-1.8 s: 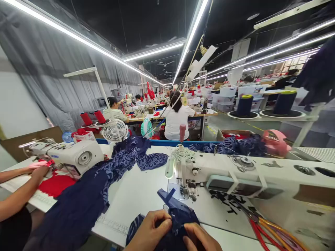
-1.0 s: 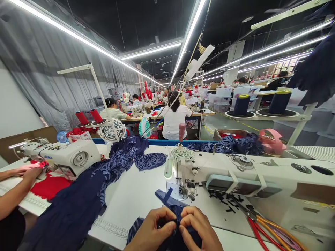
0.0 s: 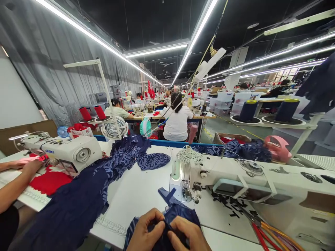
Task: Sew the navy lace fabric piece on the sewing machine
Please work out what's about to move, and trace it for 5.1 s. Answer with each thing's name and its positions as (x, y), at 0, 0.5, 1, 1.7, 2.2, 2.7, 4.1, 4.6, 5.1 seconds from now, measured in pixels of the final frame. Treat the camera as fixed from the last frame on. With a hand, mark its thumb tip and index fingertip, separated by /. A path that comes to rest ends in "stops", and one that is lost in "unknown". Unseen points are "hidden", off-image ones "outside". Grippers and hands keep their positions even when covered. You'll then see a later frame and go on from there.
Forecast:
navy lace garment piece: (175, 215) (153, 206) (178, 217) (179, 220) (181, 220) (182, 219) (175, 218) (176, 215) (177, 215)
left hand: (164, 221)/(161, 227) (160, 177)/(163, 182) (181, 198)/(182, 202) (180, 200)/(181, 203) (179, 202)/(181, 207) (177, 203)/(180, 206) (179, 197)/(181, 204) (179, 197)/(181, 202) (179, 200)/(182, 205)

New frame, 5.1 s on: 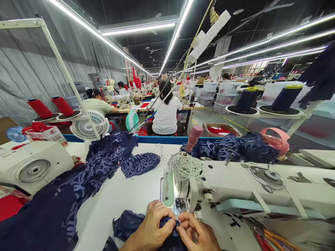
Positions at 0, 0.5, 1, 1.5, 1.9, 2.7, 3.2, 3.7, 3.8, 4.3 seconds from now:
navy lace garment piece: (171, 241) (173, 243) (169, 245) (171, 249) (165, 241) (145, 214) stops
left hand: (172, 219)/(176, 225) (173, 227)/(175, 227) (171, 219)/(172, 223) (176, 219)/(181, 224) (176, 212)/(177, 206) (181, 237)/(179, 222) (182, 236)/(179, 223) (183, 235)/(179, 221) stops
right hand: (178, 224)/(177, 221) (180, 227)/(178, 225) (175, 230)/(177, 229) (183, 233)/(187, 237) (185, 232)/(179, 224) (190, 223)/(181, 222) (190, 231)/(178, 221) (192, 228)/(181, 221) stops

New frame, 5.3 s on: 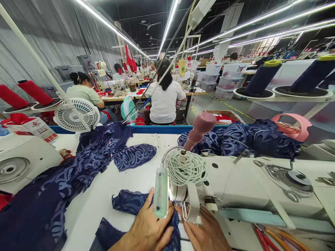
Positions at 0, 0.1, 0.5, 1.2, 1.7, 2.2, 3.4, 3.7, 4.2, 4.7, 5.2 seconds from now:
navy lace garment piece: (137, 205) (137, 205) (137, 202) (169, 237) (168, 240) (167, 245) (138, 230) (140, 234) (149, 229) (166, 224) (167, 225)
left hand: (168, 226)/(176, 206) (168, 226)/(177, 205) (171, 222)/(178, 207) (171, 219)/(176, 208) (170, 220)/(175, 212) (169, 221)/(176, 215) (168, 228)/(173, 235) (180, 247)/(184, 244) (184, 244)/(185, 241) (169, 238)/(169, 225) (171, 236)/(166, 217)
right hand: (188, 218)/(176, 206) (188, 217)/(175, 204) (193, 220)/(180, 213) (196, 220)/(185, 222) (200, 216)/(191, 210) (202, 216)/(192, 204) (193, 225)/(185, 227) (185, 229)/(178, 227) (194, 226)/(182, 224) (186, 236)/(178, 235) (189, 237)/outside

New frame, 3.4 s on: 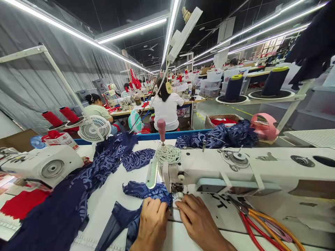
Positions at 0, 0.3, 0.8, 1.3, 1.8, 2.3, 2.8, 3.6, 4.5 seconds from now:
navy lace garment piece: (140, 208) (142, 211) (149, 210) (162, 206) (162, 205) (163, 205) (165, 211) (163, 212) (163, 213)
left hand: (163, 207)/(167, 213) (168, 215)/(174, 218) (176, 220)/(179, 222) (162, 213)/(164, 206) (164, 210)/(162, 201) (161, 207)/(161, 200) (163, 208)/(167, 203) (162, 221)/(164, 195) (160, 218)/(167, 202)
right hand: (183, 206)/(177, 209) (178, 211)/(172, 210) (184, 208)/(174, 206) (178, 216)/(172, 214) (178, 213)/(177, 225) (180, 213)/(180, 226) (180, 216)/(174, 221) stops

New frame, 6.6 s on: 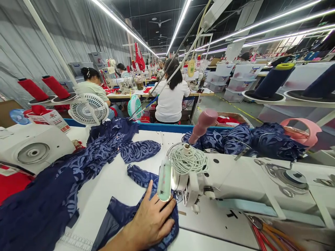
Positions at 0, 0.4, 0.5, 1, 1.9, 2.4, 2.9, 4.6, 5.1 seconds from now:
navy lace garment piece: (140, 209) (141, 211) (140, 212) (148, 211) (162, 218) (160, 216) (157, 208) (160, 238) outside
left hand: (173, 219)/(178, 202) (172, 218)/(178, 203) (172, 216)/(178, 202) (166, 214)/(175, 205) (159, 212)/(169, 202) (160, 203)/(169, 196) unknown

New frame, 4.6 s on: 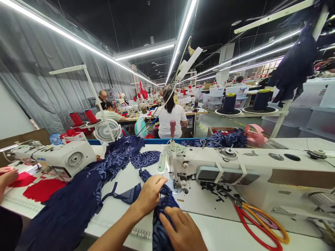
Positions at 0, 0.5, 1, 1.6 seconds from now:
navy lace garment piece: (163, 209) (182, 230) (192, 241) (185, 250)
left hand: (157, 191)/(166, 187) (165, 226)/(172, 212) (181, 234)/(176, 236) (182, 242)/(182, 245)

